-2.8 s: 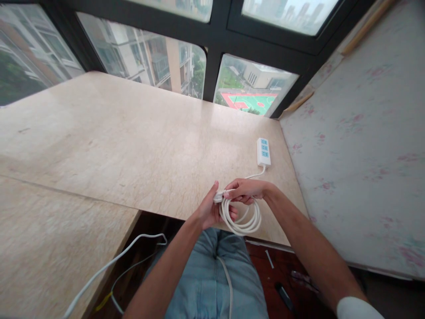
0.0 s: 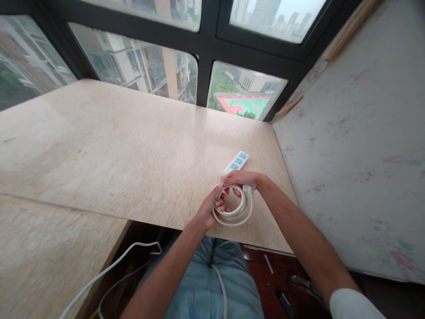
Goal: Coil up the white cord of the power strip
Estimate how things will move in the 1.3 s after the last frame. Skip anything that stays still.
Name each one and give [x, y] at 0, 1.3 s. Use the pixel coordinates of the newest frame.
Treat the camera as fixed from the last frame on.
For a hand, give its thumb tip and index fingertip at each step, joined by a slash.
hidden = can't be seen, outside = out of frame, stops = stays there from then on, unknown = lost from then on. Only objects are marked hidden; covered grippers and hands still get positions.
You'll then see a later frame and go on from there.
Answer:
white power strip with cord: [232, 190] [225, 179]
left hand: [220, 184]/[225, 196] [203, 183]/[211, 193]
right hand: [221, 187]/[224, 189] [250, 182]/[255, 174]

